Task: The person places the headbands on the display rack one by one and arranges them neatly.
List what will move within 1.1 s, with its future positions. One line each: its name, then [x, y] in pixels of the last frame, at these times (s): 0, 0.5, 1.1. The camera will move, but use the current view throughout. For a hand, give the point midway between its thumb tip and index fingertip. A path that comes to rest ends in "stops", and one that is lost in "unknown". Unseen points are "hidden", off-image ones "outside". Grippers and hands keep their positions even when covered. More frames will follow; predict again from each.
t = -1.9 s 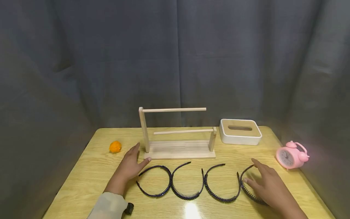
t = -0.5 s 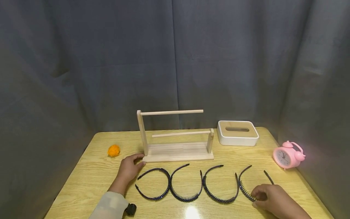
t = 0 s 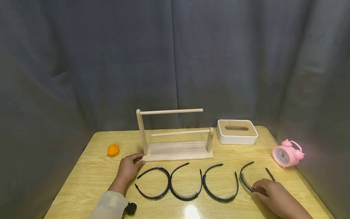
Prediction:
black toothed headband: [255, 179] [254, 157] [242, 128]
right hand: [248, 188] [249, 162] [241, 126]

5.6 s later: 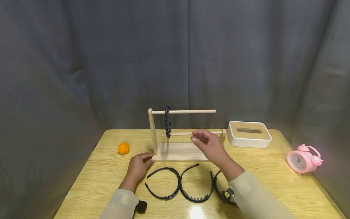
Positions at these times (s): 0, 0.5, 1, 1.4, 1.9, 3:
black toothed headband: [219, 186] [219, 186] [219, 186] [233, 187] [238, 173] [250, 130]
right hand: [191, 135] [225, 185] [220, 198] [221, 198] [234, 177] [250, 127]

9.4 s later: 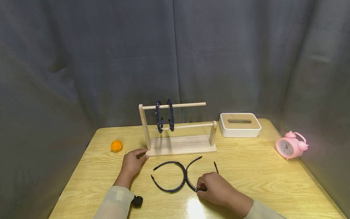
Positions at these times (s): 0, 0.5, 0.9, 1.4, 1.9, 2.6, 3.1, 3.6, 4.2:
black toothed headband: [201, 175] [217, 174] [226, 172] [235, 171] stops
black toothed headband: [170, 176] [187, 174] [195, 173] [204, 172] [206, 172] [206, 172] [205, 170] [205, 163] [231, 142]
right hand: [198, 188] [214, 186] [222, 185] [233, 183] [234, 182] [218, 171] [215, 175] [211, 170] [235, 139]

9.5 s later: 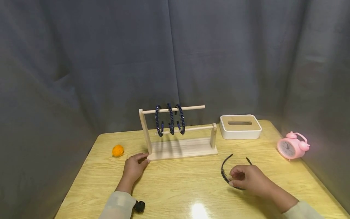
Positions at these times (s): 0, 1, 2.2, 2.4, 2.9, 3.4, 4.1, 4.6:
black toothed headband: [236, 172] [236, 170] [232, 119] [224, 117] [211, 118] [200, 120] [194, 117] [192, 117]
right hand: [226, 177] [232, 180] [229, 115] [224, 112] [211, 112] [201, 115] [194, 116] [193, 120]

